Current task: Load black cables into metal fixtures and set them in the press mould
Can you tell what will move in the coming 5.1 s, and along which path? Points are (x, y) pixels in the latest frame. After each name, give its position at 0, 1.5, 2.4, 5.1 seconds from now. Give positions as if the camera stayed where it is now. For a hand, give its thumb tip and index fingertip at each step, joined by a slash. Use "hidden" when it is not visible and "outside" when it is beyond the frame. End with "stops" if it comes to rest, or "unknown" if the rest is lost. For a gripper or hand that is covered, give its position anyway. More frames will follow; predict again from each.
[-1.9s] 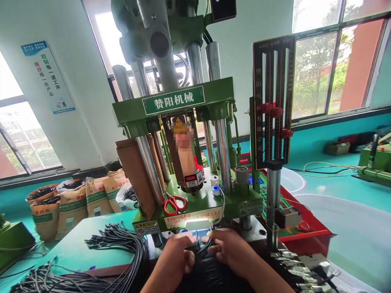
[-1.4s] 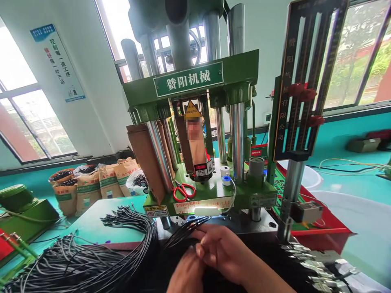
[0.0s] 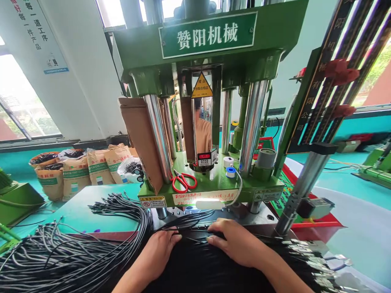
bunch of black cables with metal plugs: (193, 236) (188, 234) (204, 227) hidden
right hand: (210, 237)/(208, 233) (202, 240)/(203, 237) (261, 231)/(252, 230) outside/(233, 280)

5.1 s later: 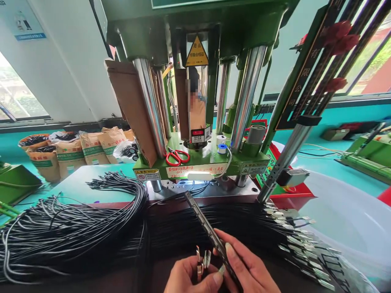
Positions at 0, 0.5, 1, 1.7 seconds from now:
slotted metal fixture bar: (211, 233) (211, 233) (209, 234) (221, 238)
right hand: (227, 248)/(215, 233) (227, 248)/(216, 233) (224, 250)/(214, 233) (236, 253)/(222, 238)

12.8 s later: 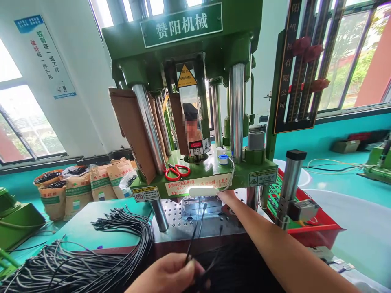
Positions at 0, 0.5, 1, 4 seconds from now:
slotted metal fixture bar: hidden (196, 223) (192, 240) (187, 236)
bunch of black cables with moulded ends: (197, 244) (150, 231) (122, 223) hidden

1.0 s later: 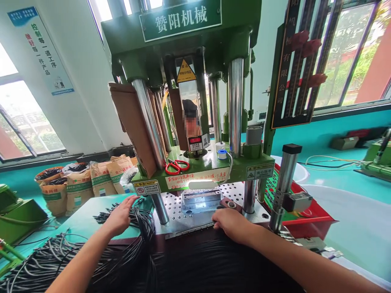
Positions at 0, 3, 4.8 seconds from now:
bunch of black cables with metal plugs: hidden (210, 215) (202, 215)
right hand: (218, 225)/(219, 230) (211, 188)/(211, 187) unknown

